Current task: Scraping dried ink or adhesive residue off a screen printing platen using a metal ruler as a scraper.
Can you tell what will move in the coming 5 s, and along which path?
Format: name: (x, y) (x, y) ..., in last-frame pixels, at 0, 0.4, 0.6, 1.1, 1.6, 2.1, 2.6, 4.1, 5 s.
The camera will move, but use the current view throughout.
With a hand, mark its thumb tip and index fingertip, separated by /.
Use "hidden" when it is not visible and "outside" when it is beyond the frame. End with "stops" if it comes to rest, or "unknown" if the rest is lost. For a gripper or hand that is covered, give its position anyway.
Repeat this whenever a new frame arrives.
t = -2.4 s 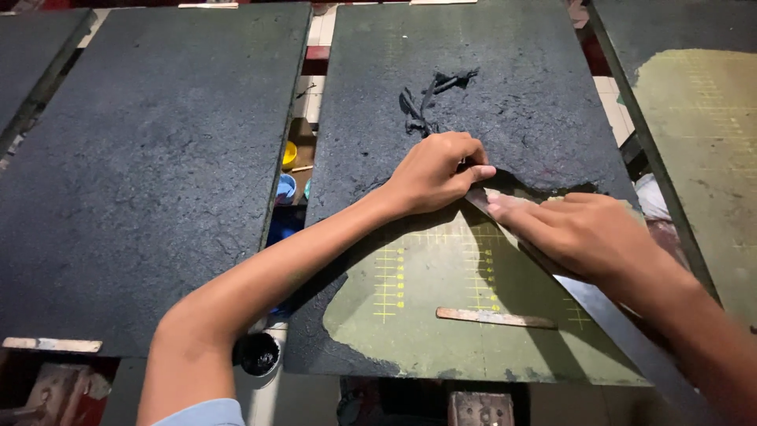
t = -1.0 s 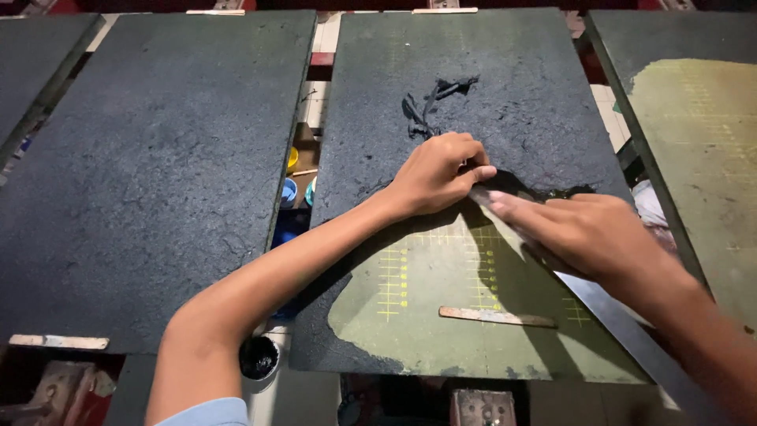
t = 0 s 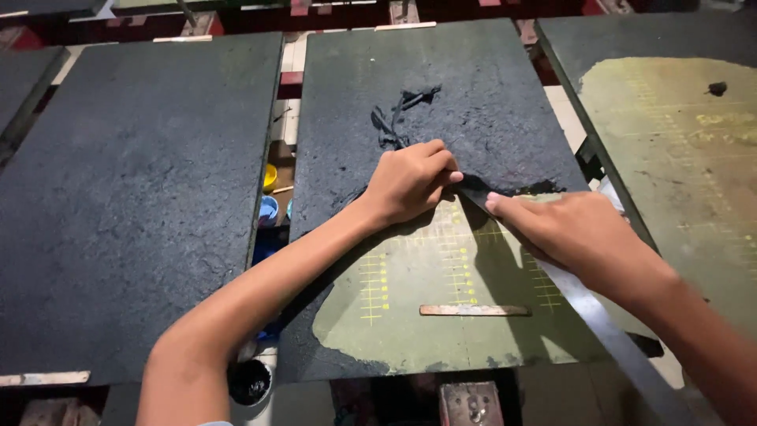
long metal ruler: (576, 296) (643, 301) (637, 282) (675, 192) (665, 237) (601, 299) (596, 279) (591, 301) (609, 287)
peeling layer of black dried residue: (464, 182) (467, 181) (481, 176) (496, 171) (501, 175) stops
left hand: (456, 172)/(445, 174) (459, 159)/(436, 179) (481, 168)/(456, 145) (505, 193)/(481, 165) (494, 182)/(478, 168) (496, 178)/(484, 170) (496, 180)/(483, 165) (499, 173)/(474, 168) (489, 158)/(472, 170)
right hand: (550, 228)/(499, 207) (555, 215)/(542, 196) (546, 205)/(537, 188) (554, 177)/(547, 168) (555, 215)/(542, 204) (514, 230)/(492, 215) (528, 219)/(504, 210) (546, 220)/(500, 207) (575, 213)/(513, 205)

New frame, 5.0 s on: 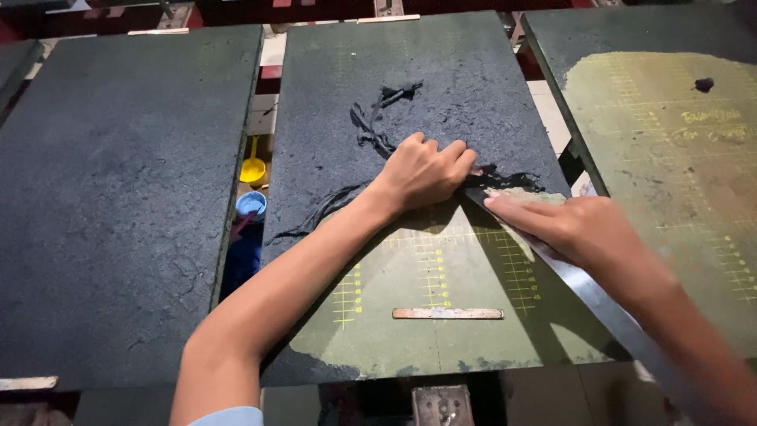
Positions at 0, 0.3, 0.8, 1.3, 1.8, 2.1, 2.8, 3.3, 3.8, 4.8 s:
long metal ruler: (585, 290) (637, 279) (680, 230) (693, 220) (703, 225) (700, 218) (719, 208) (698, 206) (695, 202) (716, 203)
peeling layer of black dried residue: (479, 179) (479, 179) (477, 172) (492, 181) (518, 182) (517, 179) (506, 177) (512, 178) (519, 178) (518, 184)
left hand: (468, 157)/(452, 169) (477, 162)/(453, 168) (473, 164)/(451, 162) (511, 149)/(476, 152) (504, 199)/(500, 176) (505, 181)/(503, 164) (524, 120)/(507, 161) (496, 182)/(496, 173) (488, 165)/(494, 168) (491, 165)/(487, 172)
right hand: (554, 214)/(491, 206) (556, 221)/(521, 192) (585, 184)/(568, 160) (602, 151)/(596, 133) (600, 158)/(593, 138) (602, 161)/(590, 146) (622, 168)/(605, 161) (613, 168)/(597, 165) (614, 165)/(599, 160) (624, 163)/(611, 162)

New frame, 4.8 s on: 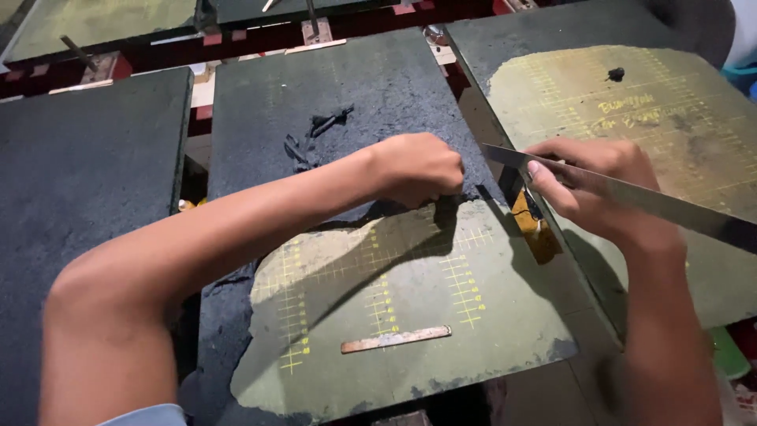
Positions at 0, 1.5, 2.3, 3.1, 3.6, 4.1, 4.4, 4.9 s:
long metal ruler: (623, 193) (500, 307) (466, 320) (442, 314) (450, 328) (459, 318) (462, 320) (469, 317)
right hand: (539, 164)/(529, 164) (463, 237)/(451, 225) (444, 232)/(440, 223) (441, 232)/(435, 231) (439, 235)/(429, 230) (446, 227)/(435, 220) (452, 231)/(434, 222) (453, 221)/(437, 207)

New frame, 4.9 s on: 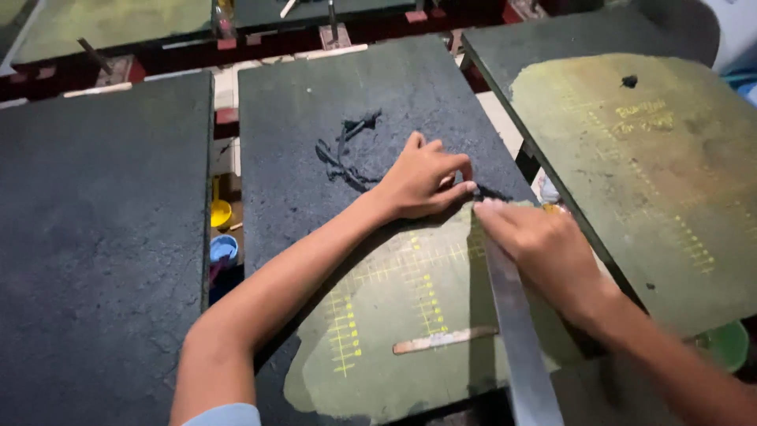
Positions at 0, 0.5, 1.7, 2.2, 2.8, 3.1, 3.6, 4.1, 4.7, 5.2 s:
long metal ruler: (515, 317) (674, 142) (715, 142) (708, 136) (713, 133) (718, 132) (727, 134) (711, 129) (716, 124) (719, 123)
peeling layer of black dried residue: (479, 192) (471, 193) (496, 196) (489, 194) (483, 191) (484, 193) (490, 194) (485, 194) (489, 196) (484, 192)
left hand: (470, 187)/(464, 182) (472, 202)/(474, 193) (487, 193)/(462, 191) (471, 187)/(462, 186) (483, 211)/(470, 187) (475, 199)/(473, 188) (483, 183)/(469, 186) (460, 182)/(463, 185) (488, 210)/(479, 193) (474, 189)/(472, 180)
right hand: (494, 223)/(478, 210) (607, 117)/(615, 108) (609, 118)/(607, 114) (615, 115)/(610, 114) (610, 118)/(604, 120) (614, 117)/(608, 121) (611, 121)/(605, 119) (614, 118)/(608, 118) (604, 120)/(602, 122) (605, 121)/(602, 120)

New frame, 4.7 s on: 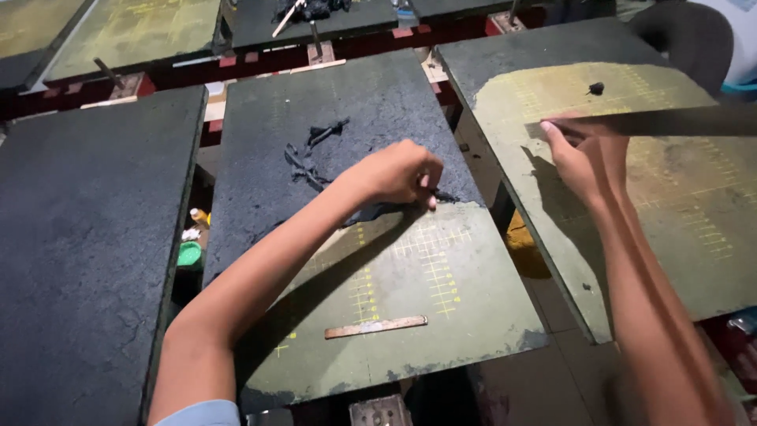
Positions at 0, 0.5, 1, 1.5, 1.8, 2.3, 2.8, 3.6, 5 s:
long metal ruler: (648, 123) (647, 122) (641, 122) (600, 195) (543, 307) (543, 301) (533, 302) (537, 294) (583, 298)
left hand: (436, 208)/(428, 193) (431, 190)/(428, 181) (418, 185)/(433, 176) (438, 188)/(427, 183) (429, 187)/(432, 184) (432, 188)/(433, 185) (439, 185)/(429, 182) (441, 182)/(422, 180) (437, 168)/(414, 189)
right hand: (544, 122)/(546, 124) (543, 122)/(543, 122) (546, 120)/(543, 126) (463, 210)/(460, 201) (445, 231)/(445, 232) (440, 216)/(440, 220) (447, 217)/(450, 220) (459, 212)/(473, 216) (489, 203)/(500, 200)

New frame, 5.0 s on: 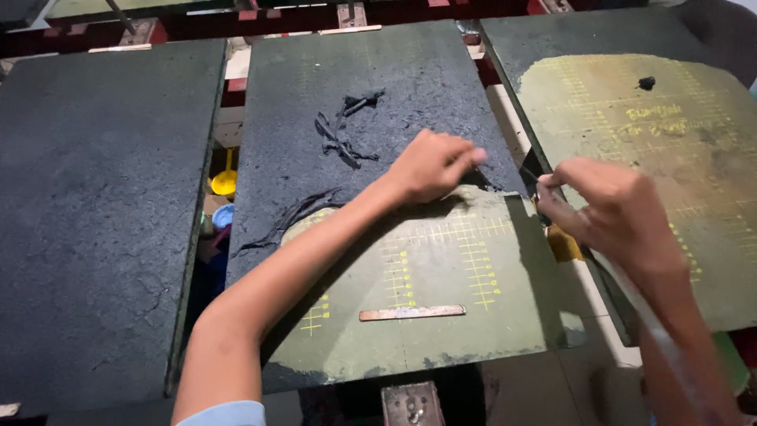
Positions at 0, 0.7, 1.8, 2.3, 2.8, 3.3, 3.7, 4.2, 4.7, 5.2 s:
long metal ruler: (633, 302) (607, 312) (470, 314) (601, 299) (468, 311) (489, 314) (469, 312) (499, 306) (477, 308) (440, 314)
left hand: (485, 153)/(455, 173) (497, 192)/(491, 180) (494, 176)/(481, 167) (488, 174)/(478, 164) (482, 173)/(479, 165) (488, 173)/(478, 164) stops
right hand: (538, 195)/(550, 193) (513, 221)/(521, 220) (492, 214)/(497, 218) (523, 192)/(536, 199) (491, 206)/(500, 218) (492, 222)/(496, 221) (496, 201)/(501, 216) (509, 197)/(514, 209) (498, 205)/(504, 218) (498, 197)/(498, 218)

